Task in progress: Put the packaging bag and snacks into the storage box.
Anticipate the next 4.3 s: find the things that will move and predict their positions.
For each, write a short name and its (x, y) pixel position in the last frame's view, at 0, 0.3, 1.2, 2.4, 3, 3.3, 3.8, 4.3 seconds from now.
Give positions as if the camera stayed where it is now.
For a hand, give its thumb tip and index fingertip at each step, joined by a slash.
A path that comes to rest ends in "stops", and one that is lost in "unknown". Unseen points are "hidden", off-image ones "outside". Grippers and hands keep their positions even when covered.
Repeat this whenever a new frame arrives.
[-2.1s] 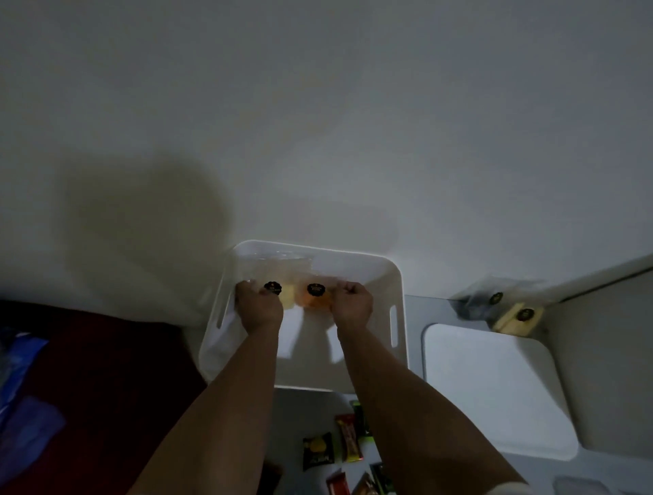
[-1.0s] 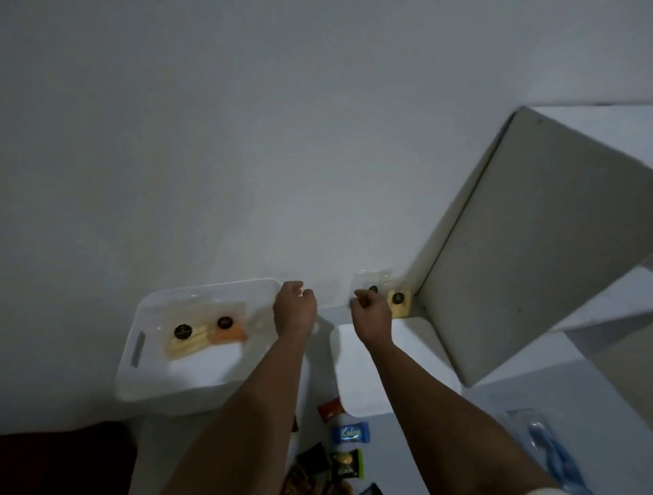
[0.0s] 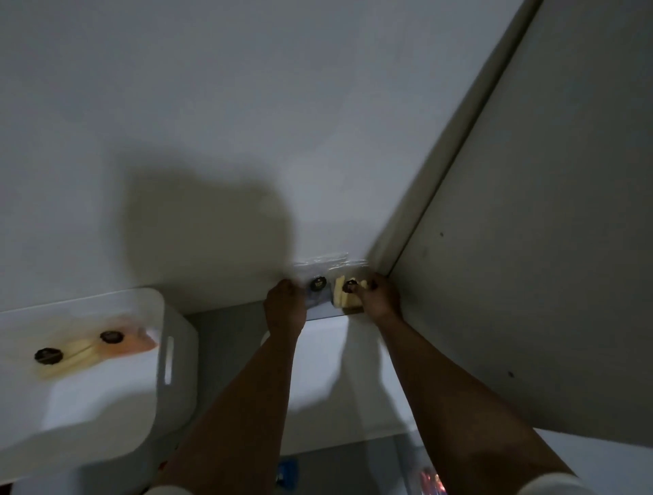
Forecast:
clear bag of dark snacks: (314, 286) (292, 284) (94, 350) (117, 356) (109, 354) stops
clear bag of yellow snacks: (349, 288) (345, 285) (125, 346) (130, 364) (143, 354) stops
clear container of red and blue snacks: (428, 478) (428, 478) (428, 478) (428, 478) (428, 478) (428, 478) (428, 478) outside
left hand: (295, 286)/(300, 297) (264, 289)/(275, 294) (13, 374)/(27, 371) (33, 378)/(32, 359) (175, 427)/(179, 400) (320, 487)/(312, 458) outside outside
right hand: (348, 288)/(360, 288) (341, 291)/(355, 294) (104, 358)/(116, 344) (94, 381)/(116, 361) (248, 469)/(266, 434) outside/(441, 487) outside outside

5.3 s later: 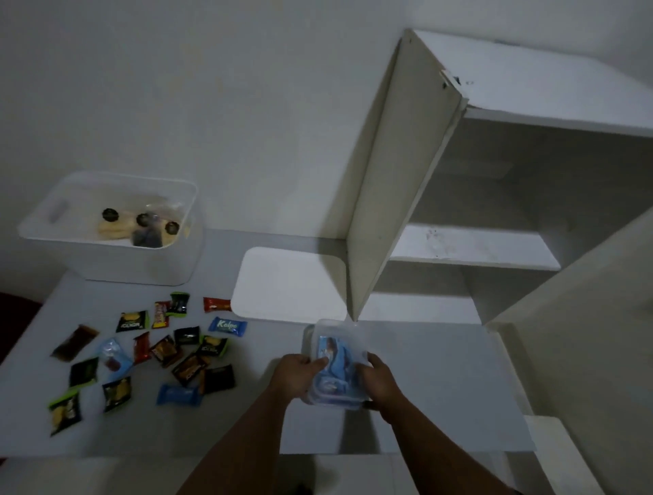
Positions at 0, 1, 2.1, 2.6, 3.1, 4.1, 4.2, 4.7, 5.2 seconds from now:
clear container of red and blue snacks: (335, 392) (145, 240) (142, 250) hidden hidden hidden hidden hidden hidden
clear container of light blue snacks: (337, 360) (162, 224) (154, 234) stops
bunch of black and light blue snack packets: (92, 375) (92, 375) (92, 375) (92, 375) (97, 377) (136, 383) (142, 382) (162, 378) (135, 329)
bunch of brown and blue snack packets: (187, 366) (187, 366) (187, 366) (187, 366) (191, 369) (189, 374) (190, 377) (195, 371) (198, 316)
left hand: (329, 361)/(323, 373) (126, 197)/(116, 212) (124, 205)/(128, 211) (106, 280)/(107, 274) (86, 436)/(89, 363) (133, 407)/(138, 353) (138, 405)/(137, 365) (150, 380)/(147, 364) (114, 334)/(101, 326)
right hand: (355, 368)/(356, 359) (155, 204)/(169, 214) (139, 217)/(153, 217) (214, 296)/(221, 299) (145, 422)/(196, 347) (149, 390)/(164, 355) (152, 388)/(166, 362) (166, 372)/(175, 357) (162, 319)/(168, 315)

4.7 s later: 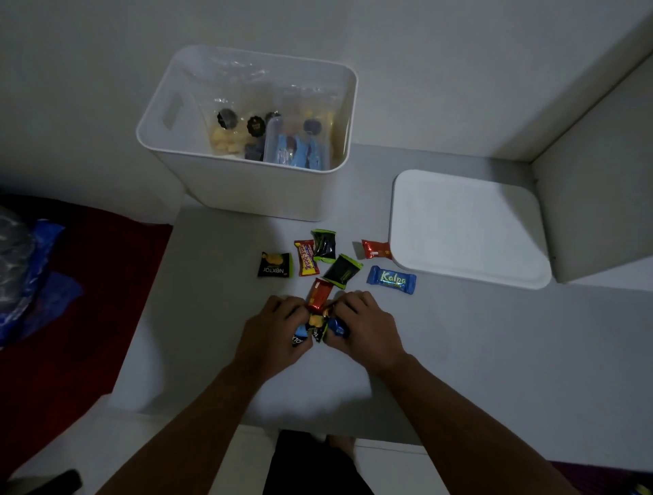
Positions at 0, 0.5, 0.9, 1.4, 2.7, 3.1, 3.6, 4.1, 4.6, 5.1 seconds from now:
bunch of black and light blue snack packets: (305, 330) (289, 279) (216, 100) (225, 158) (225, 158) (225, 158) (225, 158) (225, 158) (225, 158) hidden
bunch of brown and blue snack packets: (338, 322) (361, 265) (282, 74) (247, 158) (247, 158) (247, 158) (247, 158) (247, 158) (247, 158) hidden
bunch of red and black-green snack packets: (305, 262) (305, 262) (305, 262) (305, 262) (321, 281) (326, 283) (322, 286) (352, 277) (352, 243) (224, 52)
bunch of blue, black and red snack packets: (390, 279) (390, 279) (390, 279) hidden (371, 293) (362, 309) (374, 274) (373, 267) (387, 209) (297, 41)
left hand: (308, 341)/(303, 322) (295, 300)/(278, 288) (194, 79)/(169, 74) (198, 72)/(192, 86) (334, 314)/(324, 262) (330, 300)/(328, 276) (318, 296)/(315, 277) (354, 285)/(354, 260) (365, 263)/(355, 245) (233, 64)/(223, 66)
right hand: (326, 333)/(334, 315) (353, 279)/(363, 275) (237, 53)/(256, 63) (220, 73)/(224, 87) (343, 335)/(366, 280) (353, 310)/(364, 297) (367, 268)/(376, 268) (366, 276)/(375, 260) (383, 217)/(394, 213) (275, 34)/(287, 65)

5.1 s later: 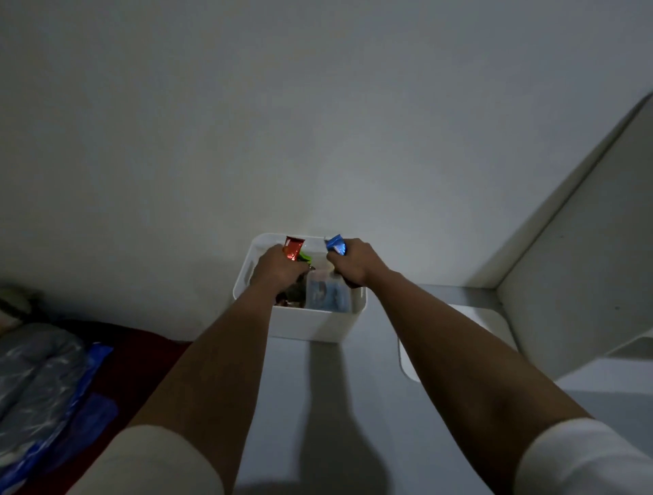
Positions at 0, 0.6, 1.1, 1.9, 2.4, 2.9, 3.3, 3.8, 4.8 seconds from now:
white storage box lid: (464, 337) (464, 337) (464, 337) (452, 341) (449, 347) (427, 269) (318, 259) (300, 270) (302, 273)
bunch of red and black-green snack packets: (295, 251) (280, 294) (280, 294) (280, 294) (280, 294) (280, 294) hidden hidden hidden
bunch of blue, black and red snack packets: (337, 246) (289, 304) (289, 304) (289, 304) (289, 304) (289, 304) hidden hidden hidden
left hand: (307, 266)/(300, 266) (288, 258)/(279, 268) (405, 255)/(396, 257) (415, 341)/(394, 328) (406, 333)/(401, 340) (377, 248)/(370, 242) (257, 248)/(261, 248) (238, 267)/(245, 267) (246, 259)/(247, 261)
right hand: (331, 255)/(336, 266) (300, 264)/(306, 264) (427, 275)/(427, 273) (488, 352)/(511, 351) (508, 354)/(508, 363) (490, 292)/(488, 302) (382, 267)/(380, 268) (362, 270)/(361, 269) (361, 273)/(360, 270)

